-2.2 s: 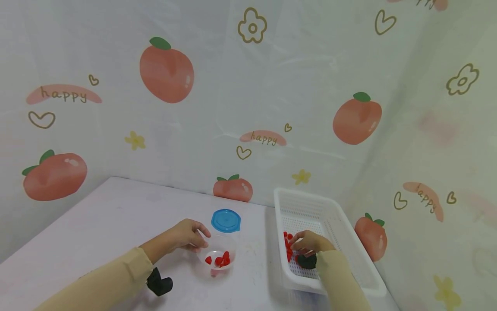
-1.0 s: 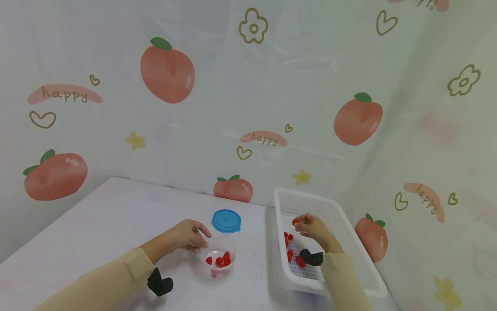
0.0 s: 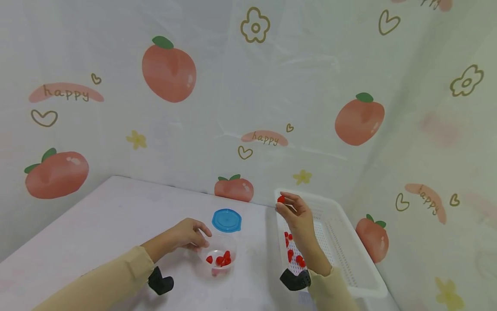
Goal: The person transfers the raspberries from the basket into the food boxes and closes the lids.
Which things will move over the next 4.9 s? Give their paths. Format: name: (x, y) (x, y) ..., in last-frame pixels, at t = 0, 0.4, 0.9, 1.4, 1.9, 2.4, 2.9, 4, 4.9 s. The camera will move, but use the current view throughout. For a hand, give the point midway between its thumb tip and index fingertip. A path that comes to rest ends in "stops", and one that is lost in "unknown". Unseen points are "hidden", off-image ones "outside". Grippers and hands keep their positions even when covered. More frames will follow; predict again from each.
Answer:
red raspberry: (281, 200) (265, 210) (245, 230) (239, 242) (237, 244) (236, 245) (235, 245) (218, 251) (218, 251)
right hand: (277, 201) (261, 211) (240, 230) (234, 242) (231, 246) (229, 247) (230, 248) (230, 243) (287, 187)

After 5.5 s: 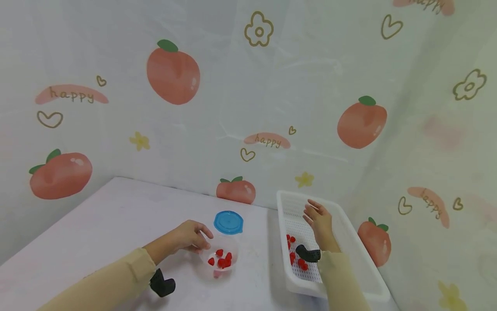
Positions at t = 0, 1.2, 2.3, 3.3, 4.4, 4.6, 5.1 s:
red raspberry: (293, 239) (292, 241) (294, 233) (294, 192) (242, 234) (237, 244) (235, 250)
right hand: (306, 203) (291, 249) (292, 235) (294, 193) (239, 235) (234, 244) (230, 252)

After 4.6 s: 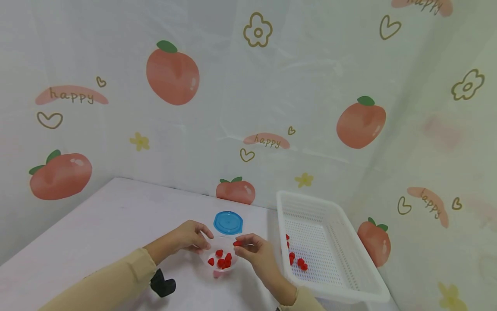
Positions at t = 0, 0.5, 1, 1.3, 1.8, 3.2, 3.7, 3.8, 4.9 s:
red raspberry: (236, 244) (234, 250) (233, 251) (233, 251) (233, 250) (213, 264) stops
right hand: (233, 244) (229, 252) (228, 252) (228, 252) (228, 252) (230, 252) (241, 234) (250, 224) (299, 211)

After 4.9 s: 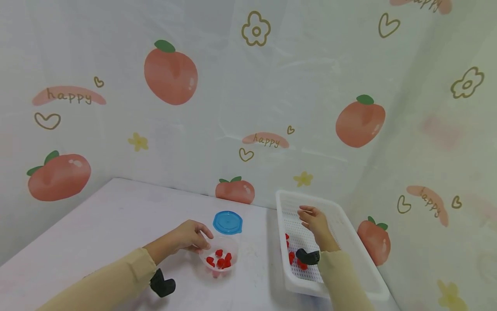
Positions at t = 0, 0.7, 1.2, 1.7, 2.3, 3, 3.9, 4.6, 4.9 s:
red raspberry: (287, 237) (287, 237) (287, 237) (288, 238) (291, 226) (291, 199) (253, 219) (235, 244) (234, 247)
right hand: (298, 211) (286, 229) (284, 238) (287, 245) (289, 227) (290, 200) (250, 221) (231, 245) (230, 248)

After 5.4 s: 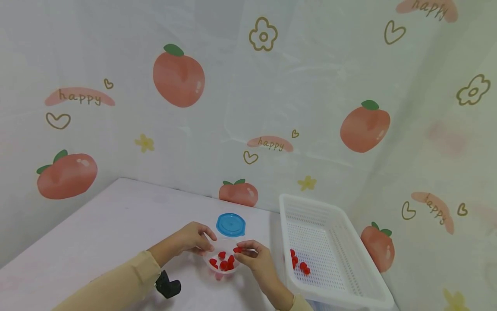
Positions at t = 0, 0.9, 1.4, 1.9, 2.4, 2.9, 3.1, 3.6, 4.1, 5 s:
red raspberry: (237, 250) (218, 267) hidden hidden hidden hidden hidden hidden hidden hidden
red raspberry: (293, 253) (293, 253) (293, 253) (293, 253) (293, 253) (293, 253) (293, 253) (293, 253) (293, 253) (298, 220)
right hand: (233, 251) (234, 253) (233, 250) (248, 232) (301, 198) (301, 215) (297, 227) (291, 253) (291, 257) (295, 222)

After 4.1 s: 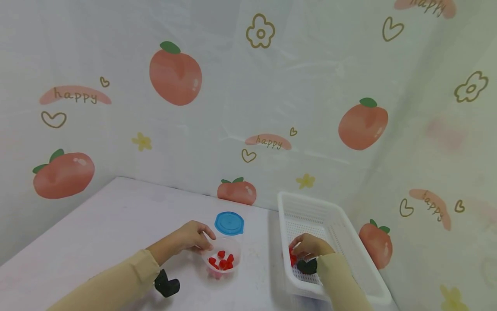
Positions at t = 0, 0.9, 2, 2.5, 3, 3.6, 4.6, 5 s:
red raspberry: (291, 251) (296, 218) (292, 197) (268, 211) (245, 233) (238, 246) (235, 251) (235, 251)
right hand: (290, 255) (293, 220) (291, 200) (266, 214) (241, 235) (233, 247) (231, 253) (230, 253)

